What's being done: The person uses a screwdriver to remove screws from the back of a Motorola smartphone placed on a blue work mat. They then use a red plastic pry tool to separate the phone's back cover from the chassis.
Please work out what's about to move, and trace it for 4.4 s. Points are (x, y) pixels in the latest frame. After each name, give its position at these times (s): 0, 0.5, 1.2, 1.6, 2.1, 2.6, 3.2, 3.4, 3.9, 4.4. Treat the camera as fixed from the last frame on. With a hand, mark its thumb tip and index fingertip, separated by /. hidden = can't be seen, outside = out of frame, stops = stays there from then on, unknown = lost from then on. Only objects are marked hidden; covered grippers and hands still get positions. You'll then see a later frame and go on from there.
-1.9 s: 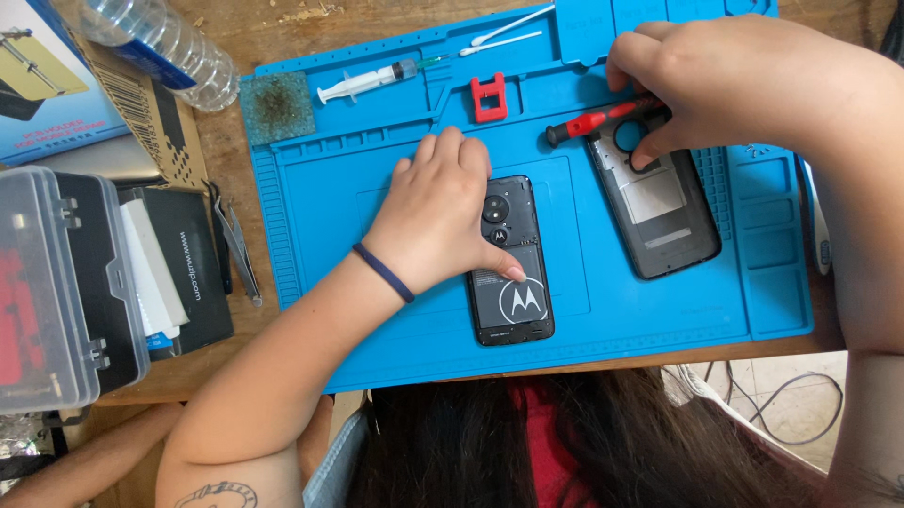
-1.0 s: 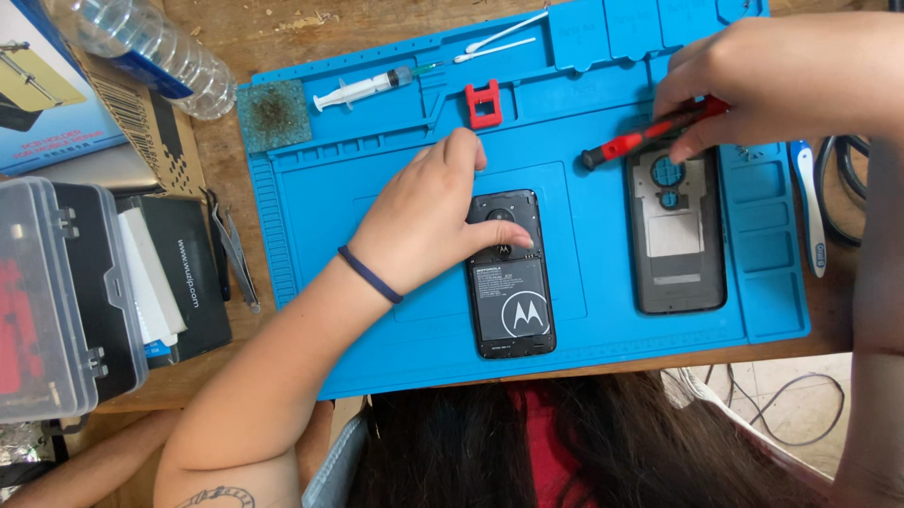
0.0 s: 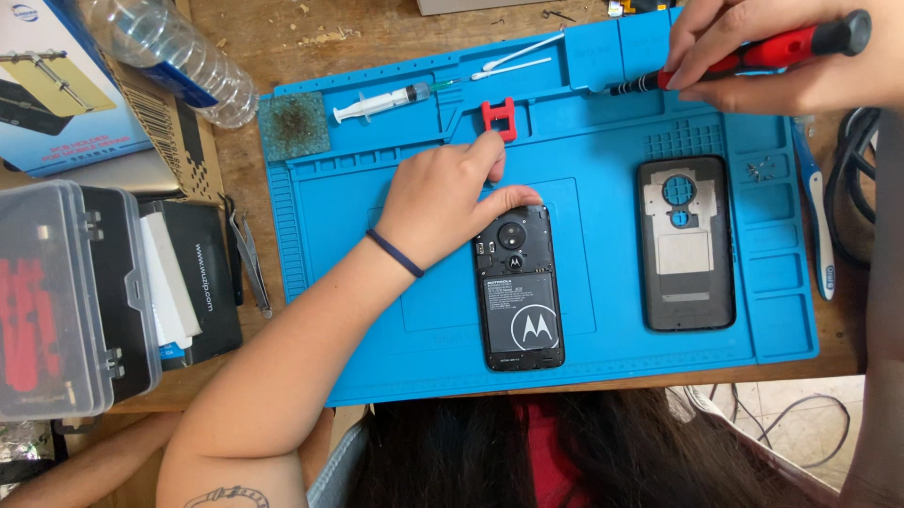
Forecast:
red and black screwdriver: (734, 61) (722, 68) (613, 50) (594, 57) (586, 56) (582, 55) (580, 53) (580, 54) (584, 45) (588, 42)
left hand: (540, 205)/(490, 183) (538, 203)/(488, 185) (490, 155)/(472, 117) (495, 158)/(482, 116) (503, 164)/(498, 152) (510, 204)/(507, 146) (509, 194)/(503, 137) (508, 188)/(501, 133) (510, 189)/(499, 132) (497, 155)/(472, 99)
right hand: (704, 102)/(681, 86) (699, 103)/(675, 94) (605, 87)/(619, 41) (589, 68)/(588, 48) (593, 57)/(588, 43) (591, 52)/(583, 42) (595, 51)/(584, 39) (595, 50)/(584, 39) (603, 42)/(592, 35) (612, 35)/(603, 27)

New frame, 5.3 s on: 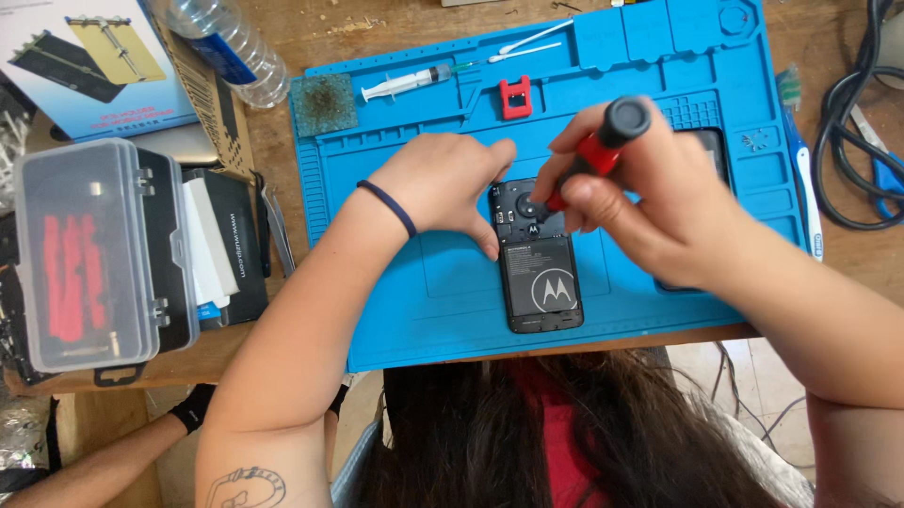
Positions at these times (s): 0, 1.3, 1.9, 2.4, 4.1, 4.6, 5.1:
red and black screwdriver: (593, 155) (528, 195) (467, 139) (437, 120) (445, 123) (451, 122) (458, 120)
left hand: (496, 267)/(490, 186) (477, 266)/(504, 122) (416, 70)/(417, 54) (377, 44)/(394, 61) (393, 42)/(403, 64) (397, 43)/(407, 62) (401, 45)/(413, 59)
right hand: (577, 190)/(571, 156) (514, 227)/(504, 206) (519, 244)/(519, 218) (542, 247)/(506, 202) unknown

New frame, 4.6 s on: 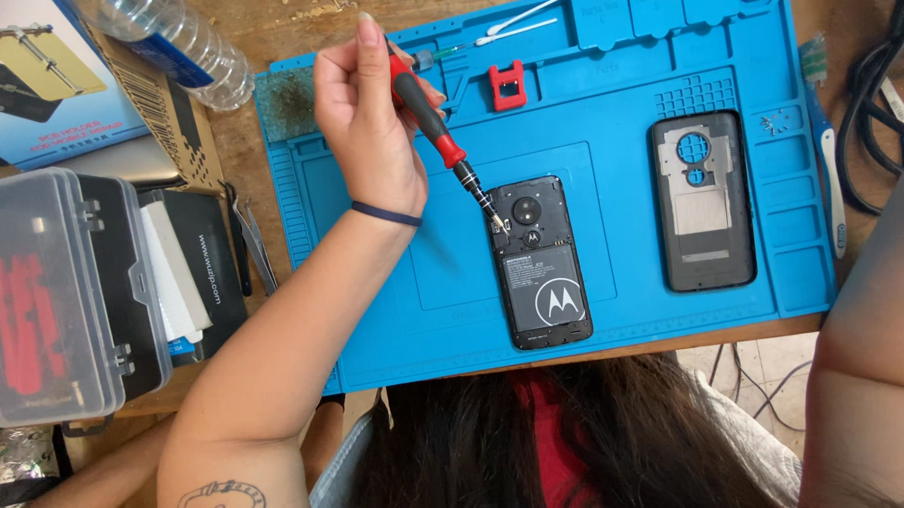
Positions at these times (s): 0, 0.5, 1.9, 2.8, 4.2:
red and black screwdriver: (434, 127) (441, 125) (516, 196) (512, 192) (517, 226)
left hand: (364, 43)/(380, 61) (369, 45)/(386, 57) (540, 201)/(523, 160) (549, 196)/(531, 165) (542, 237)/(545, 223)

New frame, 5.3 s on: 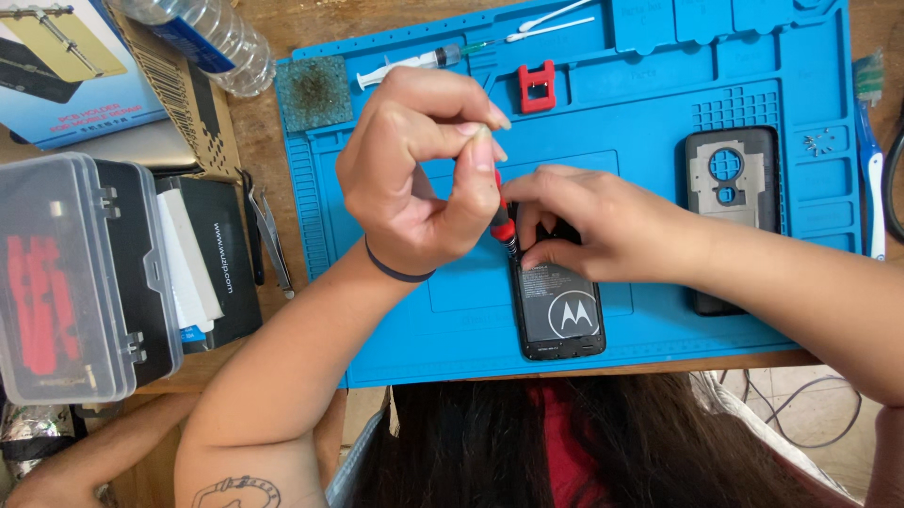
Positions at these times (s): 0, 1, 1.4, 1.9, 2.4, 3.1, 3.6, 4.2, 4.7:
red and black screwdriver: (496, 198) (549, 235) (546, 229) (547, 222) (551, 238) (555, 246) (563, 263) (555, 244) (553, 243)
left hand: (476, 145)/(470, 164) (572, 259)/(575, 241) (563, 233)/(561, 233) (565, 234)/(565, 234) (571, 267)/(574, 245) (578, 278)/(583, 250) (593, 298)/(601, 283) (564, 265)/(562, 247) (568, 265)/(570, 251)
right hand: (523, 275)/(499, 210) (563, 251)/(563, 223) (548, 239)/(522, 256) (534, 232)/(530, 243) (535, 264)/(520, 261) (539, 272)/(514, 255) (530, 265)/(524, 279) (534, 255)/(518, 268) (531, 257)/(520, 265)

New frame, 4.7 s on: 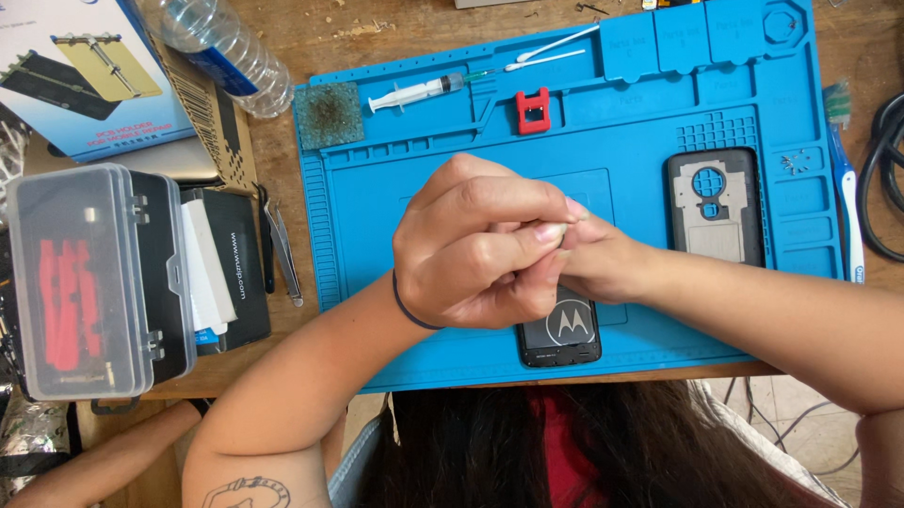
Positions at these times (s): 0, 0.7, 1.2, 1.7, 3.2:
left hand: (557, 259)/(558, 247) (550, 259)/(549, 250) (546, 266)/(550, 250) (540, 259)/(542, 245) (539, 233)/(534, 242)
right hand: (527, 262)/(517, 270) (532, 256)/(495, 260) (516, 286)/(508, 263) (520, 280)/(508, 243) (523, 245)/(515, 265)

